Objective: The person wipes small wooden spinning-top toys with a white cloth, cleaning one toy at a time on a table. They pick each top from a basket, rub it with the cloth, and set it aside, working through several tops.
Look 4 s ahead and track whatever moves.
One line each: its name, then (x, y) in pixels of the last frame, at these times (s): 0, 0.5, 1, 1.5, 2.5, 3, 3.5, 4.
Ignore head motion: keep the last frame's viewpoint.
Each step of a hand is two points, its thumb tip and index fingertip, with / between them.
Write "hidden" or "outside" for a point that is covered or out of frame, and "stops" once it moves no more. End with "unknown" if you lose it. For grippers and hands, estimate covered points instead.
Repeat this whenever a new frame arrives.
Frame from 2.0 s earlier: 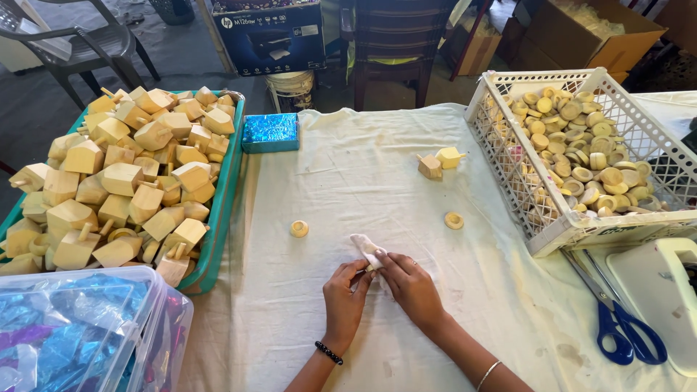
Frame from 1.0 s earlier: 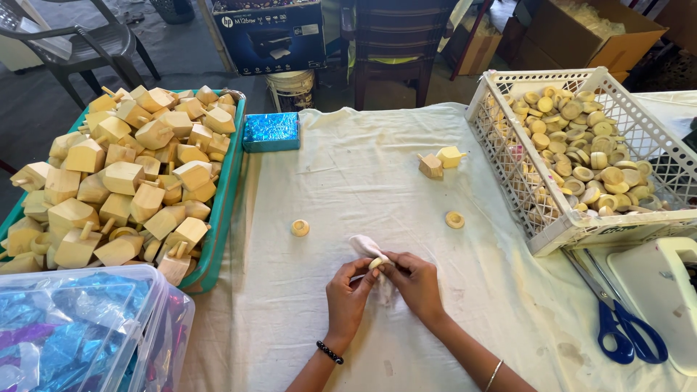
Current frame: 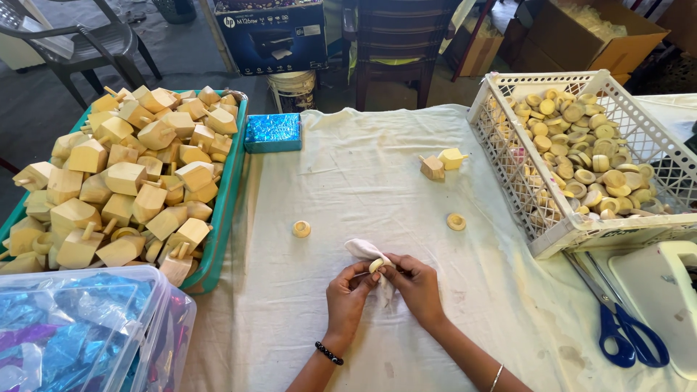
white cloth: (371, 255) (372, 254) (387, 250) (468, 230) (459, 230) (380, 266) (374, 253) (376, 271)
small round wooden top: (376, 266) (377, 264) (391, 254) hidden hidden (447, 241) stops
small round wooden top: (302, 229) (302, 229) (302, 229) (302, 229) (313, 245) (372, 269) (378, 269) (386, 267)
left hand: (377, 275)/(375, 265) (377, 273)/(375, 263) (373, 272)/(368, 259) (323, 254)/(306, 233) (317, 252)/(310, 243) (378, 278)/(359, 239) (378, 279)/(373, 263) (380, 282)/(379, 268)
right hand: (385, 270)/(383, 254) (385, 268)/(384, 254) (401, 257)/(403, 244) (467, 222)/(477, 220) (458, 223)/(467, 218) (385, 267)/(383, 256) (385, 275)/(381, 259) (391, 269)/(382, 267)

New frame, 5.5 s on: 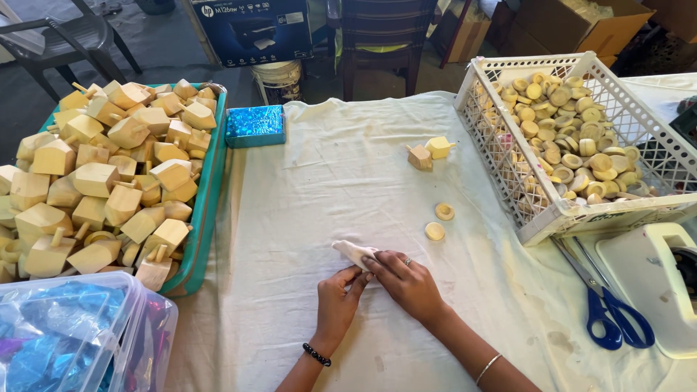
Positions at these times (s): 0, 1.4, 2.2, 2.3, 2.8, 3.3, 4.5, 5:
white cloth: (355, 254) (369, 273) (372, 248) (375, 269) (371, 245) (367, 253) (367, 260) (370, 251)
small round wooden top: hidden (371, 262) (373, 262) (375, 260) (370, 259) (368, 268) (376, 278) (363, 268)
left hand: (371, 275)/(367, 265) (366, 275)/(365, 256) (370, 273)/(370, 255) (368, 274)/(369, 253) (363, 263)/(364, 249) (361, 267)/(364, 254) (368, 276)/(373, 262) (358, 267)/(361, 256)
right hand: (378, 275)/(367, 257) (377, 264)/(368, 263) (382, 265)/(378, 252) (382, 263)/(373, 260) (386, 258)/(375, 249) (380, 267)/(370, 255) (386, 262)/(372, 257) (377, 270)/(372, 256)

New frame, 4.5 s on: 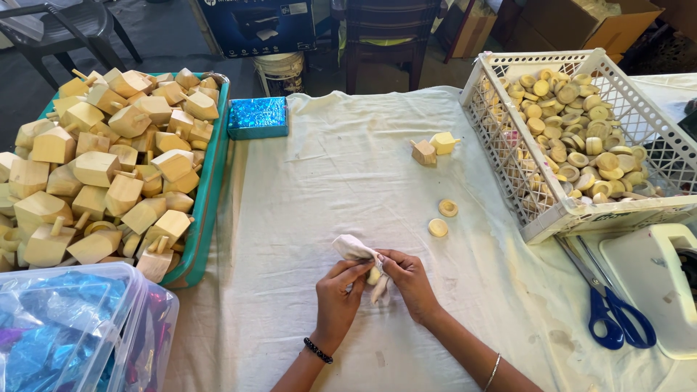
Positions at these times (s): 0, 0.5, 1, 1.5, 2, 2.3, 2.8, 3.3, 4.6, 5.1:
white cloth: (364, 257) (366, 247) (363, 242) (359, 248) (353, 257) (347, 249) (350, 259) (364, 241) (374, 261) (377, 272)
small round wooden top: (372, 275) (360, 265) (372, 272) (367, 272) hidden hidden hidden (367, 258) stops
left hand: (365, 273)/(369, 259) (354, 264)/(357, 253) (365, 270)/(370, 259) (364, 270)/(368, 261) (358, 270)/(362, 260) (353, 267)/(366, 259) (372, 275)/(375, 266) (367, 269)/(330, 233) (361, 274)/(366, 255) (371, 292)/(369, 252)
right hand: (382, 259)/(368, 254) (374, 267)/(369, 253) (382, 260)/(377, 250) (379, 267)/(373, 258) (373, 272)/(367, 262) (365, 274)/(361, 256) (381, 271)/(365, 251) (381, 255)/(375, 245) (371, 265)/(373, 255) (373, 263)/(375, 267)

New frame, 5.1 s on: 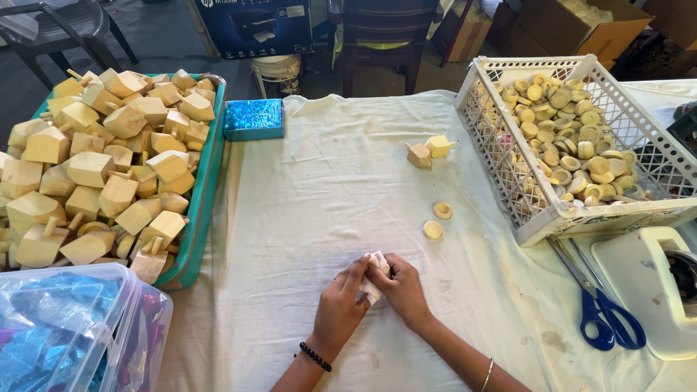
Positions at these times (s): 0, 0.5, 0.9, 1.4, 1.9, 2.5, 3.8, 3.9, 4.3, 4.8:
white cloth: (375, 274) (375, 270) (369, 273) (368, 252) (365, 251) (365, 252) (409, 220) (454, 208) (474, 222) (423, 210)
small round wooden top: (432, 230) (432, 230) (432, 230) (432, 230) (432, 230) (432, 230) (432, 230) (432, 230) (412, 238) (388, 248)
small round wooden top: (365, 261) (359, 261) (362, 261) (361, 272) (370, 269) hidden (409, 229) (421, 230) (462, 233) (464, 237)
left hand: (368, 295)/(366, 255) (364, 275)/(352, 247) (357, 266)/(361, 257) (350, 262)/(364, 267) (370, 278)/(368, 265) (368, 277)/(366, 265) (375, 274)/(376, 263) (381, 272)/(382, 261) (432, 237)/(440, 222) (382, 247)/(388, 238)
right hand: (370, 266)/(372, 269) (379, 260)/(367, 270) (376, 277)/(369, 269) (384, 271)/(379, 254) (378, 270)/(378, 258) (378, 272)/(377, 253) (417, 234)/(421, 225) (447, 225)/(455, 213) (471, 232)/(474, 225) (437, 233)/(435, 228)

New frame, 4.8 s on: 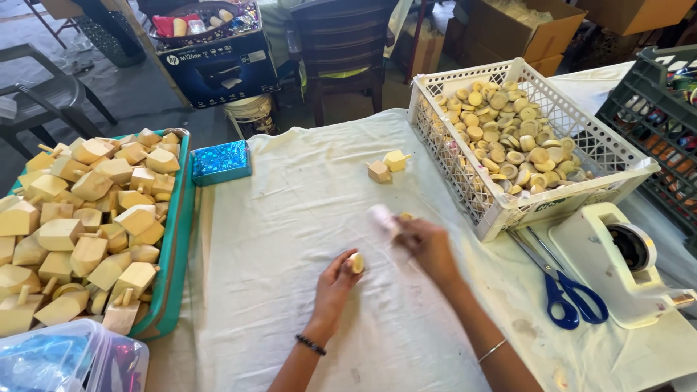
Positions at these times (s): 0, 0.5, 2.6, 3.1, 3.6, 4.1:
white cloth: (384, 221) (325, 280) hidden hidden (325, 322) (337, 282)
small round wooden top: (356, 262) (324, 295) (448, 220) stops
small round wooden top: (406, 218) (406, 218) hidden (420, 227) (334, 248) (335, 280)
left hand: (353, 263)/(358, 253) (328, 293)/(332, 279) (441, 217)/(445, 211) (419, 236)/(430, 219) (333, 252)/(326, 240) (335, 286)/(332, 278)
right hand: (401, 241)/(398, 236) (335, 295)/(328, 277) (337, 314)/(333, 308) (334, 320)/(330, 316) (327, 322)/(324, 312) (343, 281)/(337, 264)

